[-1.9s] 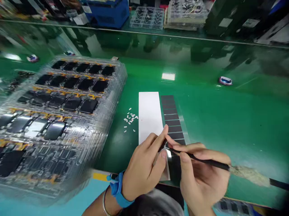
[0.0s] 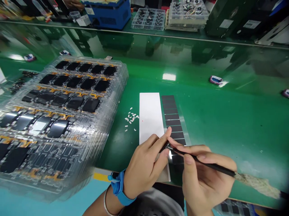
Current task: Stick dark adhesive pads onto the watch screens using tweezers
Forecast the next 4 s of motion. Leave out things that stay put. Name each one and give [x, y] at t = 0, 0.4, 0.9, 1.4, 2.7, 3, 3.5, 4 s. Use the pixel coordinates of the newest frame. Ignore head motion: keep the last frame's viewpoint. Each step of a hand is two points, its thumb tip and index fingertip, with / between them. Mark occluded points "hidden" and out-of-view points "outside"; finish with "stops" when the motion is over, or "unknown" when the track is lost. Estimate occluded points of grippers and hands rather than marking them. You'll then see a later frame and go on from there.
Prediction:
black tweezers with taped grip: [221, 170] [179, 173] [190, 91] [191, 82] [167, 166] [165, 164] [167, 147] [145, 115]
watch screen with flex cable: [165, 146] [159, 151] [175, 91] [183, 76] [174, 75] stops
watch screen with flex cable: [15, 159] [15, 159] [15, 159] [8, 161] [147, 145] [146, 145] [149, 151] [149, 149]
left hand: [166, 150]/[172, 128] [160, 149]/[171, 133] [160, 167]/[153, 126] [20, 155]/[21, 145] [153, 144]/[156, 144] [152, 143]/[155, 144] [156, 149]/[158, 151] [153, 149]/[155, 151]
right hand: [188, 156]/[202, 160] [169, 162]/[169, 157] [172, 92]/[175, 98] [186, 81]/[193, 84] [160, 145]/[156, 143] [161, 144]/[155, 142] [159, 134]/[157, 138] [139, 119]/[137, 122]

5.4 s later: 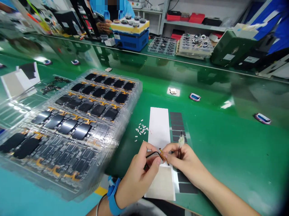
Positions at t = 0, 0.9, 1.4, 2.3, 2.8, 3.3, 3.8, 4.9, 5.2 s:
black tweezers with taped grip: [181, 145] [182, 162] [191, 146] [184, 158] [201, 173] [203, 177] [203, 176] [236, 180] [233, 181]
watch screen with flex cable: [154, 157] [153, 156] [153, 161] [157, 183] [153, 157] [158, 160] [158, 161] [175, 176] [175, 174]
left hand: [159, 156]/[157, 156] [157, 154]/[156, 158] [154, 161]/[155, 163] [150, 185]/[157, 190] [155, 151]/[157, 153] [158, 152]/[160, 156] [157, 152]/[160, 156] [175, 178]/[181, 178] [182, 182]/[191, 180]
right hand: [160, 153]/[162, 161] [159, 155]/[161, 161] [182, 148]/[173, 160] [170, 158]/[174, 158] [188, 164]/[192, 167] [183, 166]/[189, 170] [183, 164]/[188, 169] [206, 171]/[212, 171] [205, 174]/[210, 174]

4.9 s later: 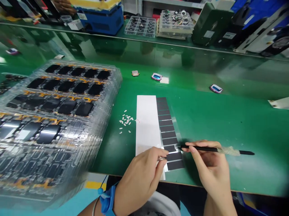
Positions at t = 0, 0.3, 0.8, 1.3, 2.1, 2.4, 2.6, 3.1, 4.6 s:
black tweezers with taped grip: [214, 149] [212, 150] [211, 149] [226, 153] [220, 184] [213, 174] [210, 171] stops
watch screen with flex cable: [162, 158] [161, 156] [161, 152] [160, 148] [160, 148] [159, 144] stops
left hand: [162, 160]/[167, 159] [169, 162]/[177, 158] [171, 161]/[177, 161] [165, 149]/[169, 148] [159, 147]/[170, 132] [161, 148]/[167, 126] [159, 148]/[167, 126] [160, 148]/[166, 126] [160, 144]/[166, 125]
right hand: [190, 147]/[195, 146] [190, 150]/[193, 149] [191, 148]/[196, 148] [207, 149]/[215, 150] [186, 162]/[205, 173] [179, 155]/[195, 162] [180, 155]/[194, 160] [178, 154]/[193, 158] [179, 153]/[194, 159]

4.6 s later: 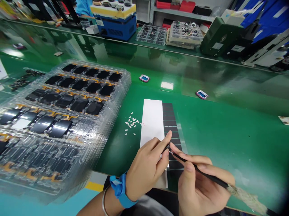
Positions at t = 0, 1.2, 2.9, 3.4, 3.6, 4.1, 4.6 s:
black tweezers with taped grip: [219, 182] [219, 183] hidden hidden hidden [168, 174] [162, 172]
watch screen with flex cable: [2, 146] [2, 146] hidden [151, 143] [150, 145] [148, 152] [148, 154]
left hand: [165, 150]/[173, 131] [163, 149]/[172, 132] outside [158, 146]/[159, 141] unknown
right hand: [185, 161]/[202, 169] [181, 159]/[190, 167] unknown

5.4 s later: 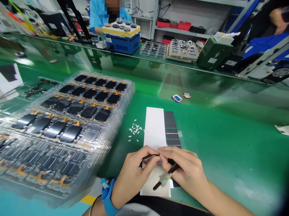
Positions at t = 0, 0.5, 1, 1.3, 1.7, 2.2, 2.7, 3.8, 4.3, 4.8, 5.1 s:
black tweezers with taped grip: [168, 175] [169, 176] [164, 173] [164, 147] [145, 127] [161, 133] [172, 141] [200, 151] [159, 207] [174, 151] [175, 151]
watch screen with flex cable: [150, 158] [150, 156] [149, 156] [153, 160] [155, 162] [146, 155] [146, 155] [149, 154] [150, 160] [149, 164] [150, 164]
left hand: [157, 156]/[159, 161] [156, 154]/[157, 156] [156, 154]/[159, 156] [159, 159]/[162, 162] [160, 164]/[161, 164] [147, 154]/[145, 154] [151, 153]/[146, 154] [148, 149]/[148, 155] [154, 155]/[153, 160] [152, 159]/[151, 163] [153, 159]/[152, 162]
right hand: [162, 157]/[159, 157] [166, 155]/[163, 152] [161, 155]/[156, 152] [157, 140]/[154, 142] [144, 130]/[141, 133] [143, 139]/[148, 144] [152, 149]/[152, 159] [185, 148]/[178, 161] [161, 179]/[151, 176] [158, 163]/[161, 170] [156, 165]/[161, 170]

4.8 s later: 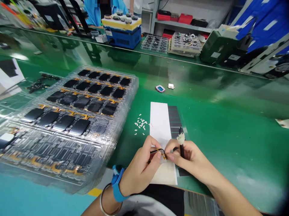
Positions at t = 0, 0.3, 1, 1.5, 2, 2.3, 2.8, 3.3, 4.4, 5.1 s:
black tweezers with taped grip: [182, 143] [182, 142] [180, 140] [195, 150] [184, 151] [183, 152] [209, 166] [204, 168] [203, 168] [225, 155]
watch screen with flex cable: [158, 155] [158, 155] [159, 156] [153, 174] [164, 178] [164, 178] [158, 151] [161, 152] [159, 151] [171, 158]
left hand: [160, 150]/[159, 154] [161, 150]/[160, 153] [165, 158]/[165, 153] [153, 175]/[159, 171] [158, 174]/[163, 175] [160, 174]/[164, 174] [157, 147]/[158, 150] [159, 146]/[161, 149] [162, 145]/[158, 149] [171, 157]/[174, 158]
right hand: [166, 153]/[168, 161] [164, 155]/[168, 160] [163, 158]/[170, 160] [183, 148]/[176, 155] [168, 149]/[165, 151] [167, 150]/[164, 152] [193, 157]/[197, 158] [187, 158]/[192, 161] [183, 160]/[188, 162] [205, 154]/[210, 153]

